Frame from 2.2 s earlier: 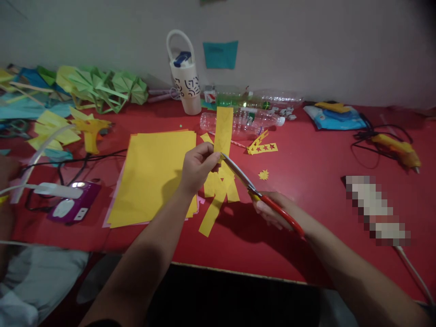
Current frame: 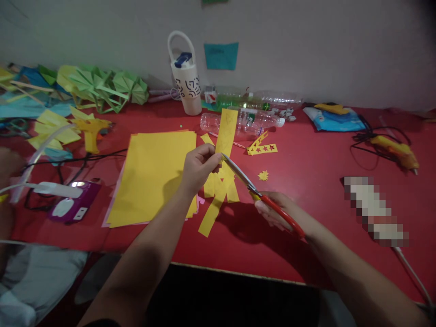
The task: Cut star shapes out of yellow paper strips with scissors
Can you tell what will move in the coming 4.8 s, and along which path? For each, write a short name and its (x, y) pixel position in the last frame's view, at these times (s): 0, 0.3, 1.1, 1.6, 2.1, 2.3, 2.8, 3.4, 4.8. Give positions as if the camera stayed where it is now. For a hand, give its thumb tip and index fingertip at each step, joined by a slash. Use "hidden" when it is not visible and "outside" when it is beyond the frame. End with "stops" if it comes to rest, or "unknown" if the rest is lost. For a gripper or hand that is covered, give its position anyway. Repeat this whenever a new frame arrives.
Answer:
yellow paper strip: (227, 134) (227, 135) (205, 142) (206, 140) (206, 139) (207, 139) (225, 129) (208, 135) (211, 143)
left hand: (220, 156)/(214, 162) (220, 156)/(214, 162) (226, 157)/(226, 159) (225, 158)/(224, 159) (225, 158)/(224, 160) (224, 158)/(225, 158) (219, 151)/(213, 156) (220, 158)/(218, 162) (222, 168)/(224, 171)
right hand: (247, 204)/(267, 213) (246, 205)/(266, 213) (248, 200)/(256, 212) (246, 200)/(257, 213) (245, 201)/(261, 212) (244, 201)/(262, 211) (246, 199)/(263, 210) (247, 203)/(264, 210) (251, 206)/(264, 214)

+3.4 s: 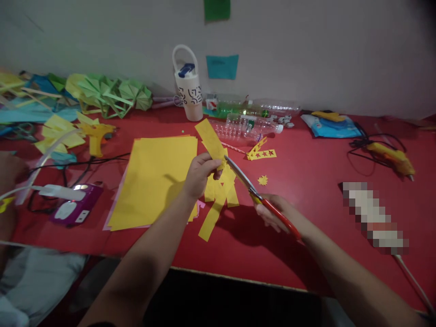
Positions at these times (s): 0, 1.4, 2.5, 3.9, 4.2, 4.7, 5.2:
yellow paper strip: (210, 141) (212, 148) (242, 149) (248, 153) (248, 157) stops
left hand: (221, 163)/(219, 167) (223, 173)/(224, 176) (219, 173)/(215, 160) (226, 162)/(216, 153) (225, 163)/(215, 154) stops
right hand: (247, 207)/(264, 214) (250, 211)/(264, 218) (251, 213)/(266, 214) (252, 211)/(262, 216) stops

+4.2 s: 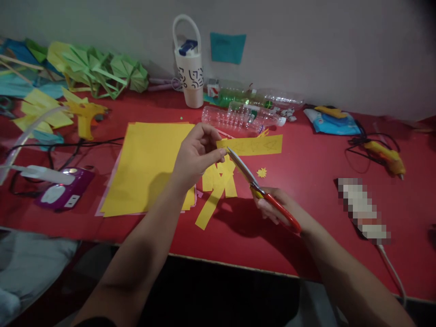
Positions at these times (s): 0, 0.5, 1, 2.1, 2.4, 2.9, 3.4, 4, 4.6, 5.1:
yellow paper strip: (252, 145) (249, 147) (249, 146) (248, 150) (248, 149) (248, 146) (248, 126) (247, 127) (246, 129) (252, 148)
left hand: (227, 151)/(217, 140) (225, 153)/(215, 142) (225, 153)/(215, 142) (224, 154)/(213, 143) (224, 154)/(213, 143) (222, 151)/(218, 150) (230, 153)/(223, 155) (230, 153)/(223, 157) (228, 154)/(220, 156) (223, 148)/(218, 149)

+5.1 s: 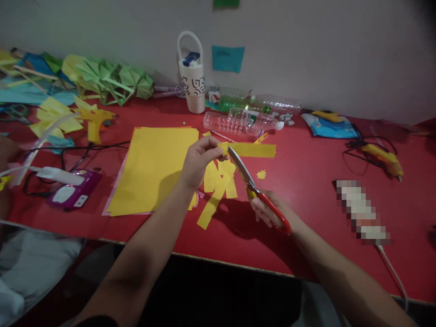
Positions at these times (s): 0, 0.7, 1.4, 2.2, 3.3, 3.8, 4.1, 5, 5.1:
yellow paper strip: (251, 150) (244, 168) (248, 167) (245, 168) (239, 167) (238, 166) (237, 167) stops

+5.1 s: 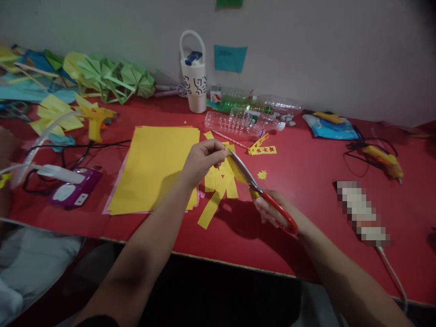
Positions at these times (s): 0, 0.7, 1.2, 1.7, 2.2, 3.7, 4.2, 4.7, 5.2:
yellow paper strip: (236, 168) (240, 167) (251, 158) (251, 155) (251, 155) (229, 162) stops

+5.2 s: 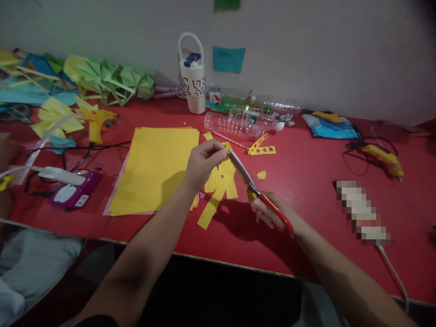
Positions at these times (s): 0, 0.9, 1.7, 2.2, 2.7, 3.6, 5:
red-handled scissors: (258, 193) (258, 193) (259, 193) (258, 192) (258, 192) (267, 165) (281, 166)
yellow paper strip: (227, 163) (225, 164) (222, 168) (230, 171) (231, 171) (250, 177) (257, 183)
left hand: (227, 153)/(224, 157) (226, 153)/(222, 159) (225, 155)/(223, 162) (228, 156)/(225, 167) (228, 155)/(224, 165) (246, 162)/(245, 168) (252, 187)/(245, 186)
right hand: (250, 198)/(257, 211) (247, 199)/(260, 211) (252, 199)/(259, 210) (252, 198)/(258, 210) (249, 198)/(258, 210) (247, 174)/(257, 181) (258, 174)/(269, 186)

